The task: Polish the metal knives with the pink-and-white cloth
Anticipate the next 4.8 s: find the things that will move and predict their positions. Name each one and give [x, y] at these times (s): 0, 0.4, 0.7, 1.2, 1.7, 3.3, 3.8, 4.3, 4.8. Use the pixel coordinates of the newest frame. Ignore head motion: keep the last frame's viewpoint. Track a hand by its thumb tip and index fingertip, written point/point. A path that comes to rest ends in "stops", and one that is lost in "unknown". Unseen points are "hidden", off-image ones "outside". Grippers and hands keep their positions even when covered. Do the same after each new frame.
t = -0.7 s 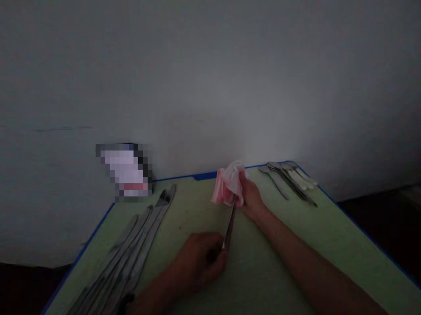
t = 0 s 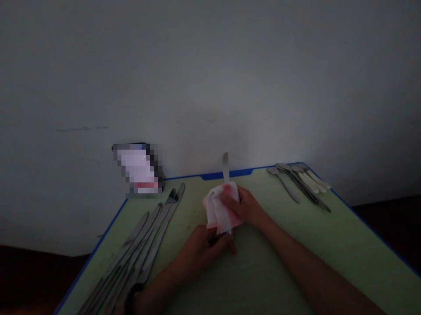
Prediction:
pink-and-white striped cloth: [221, 207] [231, 191] [242, 180] [218, 213] [227, 194] [217, 208] [229, 214] [231, 241] [254, 226]
metal table knife: [228, 194] [233, 215] [240, 218] [225, 197] [231, 202] [228, 207] [226, 181] [211, 207] [184, 198]
left hand: [230, 238]/[232, 252] [226, 257]/[220, 261] [225, 269]/[221, 278] [224, 243]/[225, 256] [222, 245]/[222, 256] unknown
right hand: [223, 197]/[221, 195] [242, 177]/[235, 183] [255, 170]/[246, 171] [217, 210]/[218, 199] [233, 186]/[228, 188] [235, 191]/[224, 209] [232, 198]/[221, 201] [222, 225]/[215, 227] [254, 221]/[245, 226]

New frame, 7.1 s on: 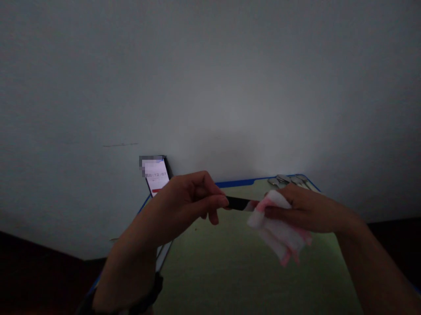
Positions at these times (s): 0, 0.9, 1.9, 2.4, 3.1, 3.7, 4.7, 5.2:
pink-and-white striped cloth: [278, 227] [265, 227] [263, 246] [258, 251] [268, 223] [248, 244] [232, 246] [232, 246]
metal table knife: [251, 206] [245, 199] [243, 211] [241, 211] [225, 184] [197, 191] [266, 203] [282, 206]
left hand: [224, 201]/[220, 204] [231, 196]/[233, 197] [241, 214]/[244, 221] [239, 212]/[233, 222] [200, 167]/[202, 178] [165, 158]/[167, 167] [233, 209]/[231, 206] [233, 213]/[231, 213]
right hand: [264, 212]/[266, 223] [248, 206]/[254, 218] [241, 231]/[250, 229] [239, 227]/[240, 232] [255, 200]/[260, 212] [246, 235]/[248, 230] unknown

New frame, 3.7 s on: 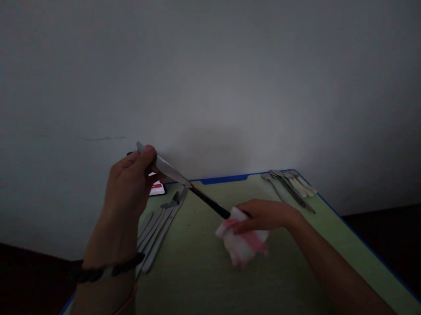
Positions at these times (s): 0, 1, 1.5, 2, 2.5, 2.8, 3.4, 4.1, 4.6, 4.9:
pink-and-white striped cloth: [241, 238] [225, 240] [225, 240] [225, 240] [225, 240] [225, 240] [217, 240] [219, 229] [218, 229] [211, 225]
metal table knife: [189, 186] [259, 197] [274, 200] [274, 201] [276, 200] [278, 204] stops
metal table knife: hidden hidden hidden hidden hidden hidden hidden [135, 246] [139, 241] [169, 217]
left hand: [155, 152]/[158, 162] [227, 204]/[224, 202] [227, 208]/[225, 208] [227, 208]/[225, 208] [226, 208]/[224, 208] [218, 205]/[217, 204] [173, 208]/[167, 201] [151, 237]/[151, 234] [155, 224]/[146, 229] [179, 202]/[173, 207]

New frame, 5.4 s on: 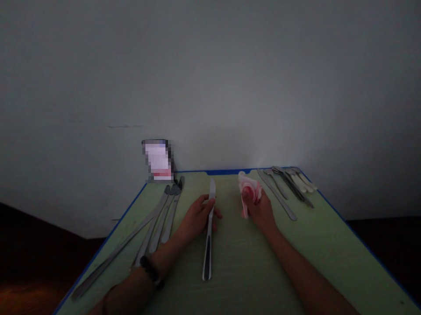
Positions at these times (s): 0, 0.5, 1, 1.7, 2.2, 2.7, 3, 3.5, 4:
pink-and-white striped cloth: [249, 192] [248, 195] [235, 203] [232, 209] [249, 195] [246, 193] [245, 194] [246, 191] [242, 197]
metal table knife: [210, 225] [211, 226] [212, 220] [210, 218] [216, 219] [216, 215] [220, 214] [222, 213] [225, 220]
left hand: [216, 200]/[217, 202] [220, 209]/[214, 191] [221, 204]/[222, 211] [218, 201]/[222, 203] [224, 214]/[229, 208] [223, 211]/[225, 192] [224, 209]/[229, 199] [226, 210]/[225, 211] [230, 219]/[231, 219]
right hand: [243, 193]/[247, 192] [249, 192]/[250, 192] [244, 195]/[244, 192] [247, 201]/[243, 200] [252, 199]/[252, 194] [247, 202]/[249, 192] [247, 200]/[250, 194] [275, 186]/[258, 190] [247, 198]/[245, 196]

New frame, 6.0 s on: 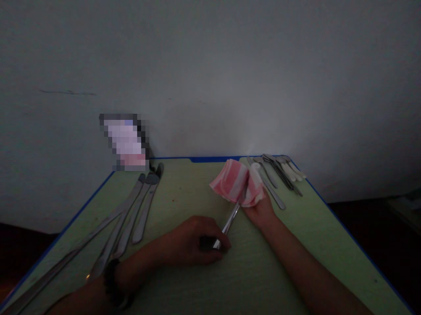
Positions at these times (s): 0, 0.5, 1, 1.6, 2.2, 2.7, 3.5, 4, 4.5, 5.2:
pink-and-white striped cloth: [238, 183] [219, 196] [254, 185] [232, 196] [225, 196] [225, 192] [218, 191] stops
metal table knife: [236, 207] [231, 202] [241, 216] [235, 201] [234, 198] [233, 194] [233, 181] stops
left hand: [222, 257]/[229, 252] [226, 254]/[233, 246] [219, 285]/[231, 272] [226, 246]/[214, 239] [223, 238]/[215, 244] [220, 227]/[217, 239] [219, 219]/[217, 234] [220, 219]/[217, 235] [218, 217]/[217, 233] [214, 217]/[217, 233]
right hand: [252, 176]/[246, 175] [235, 185]/[228, 197] [257, 176]/[256, 183] [241, 182]/[236, 189] [233, 186]/[229, 188] [238, 184]/[231, 187] [216, 209]/[220, 185] [221, 198]/[220, 204] [219, 201]/[218, 197] [218, 200]/[221, 202]

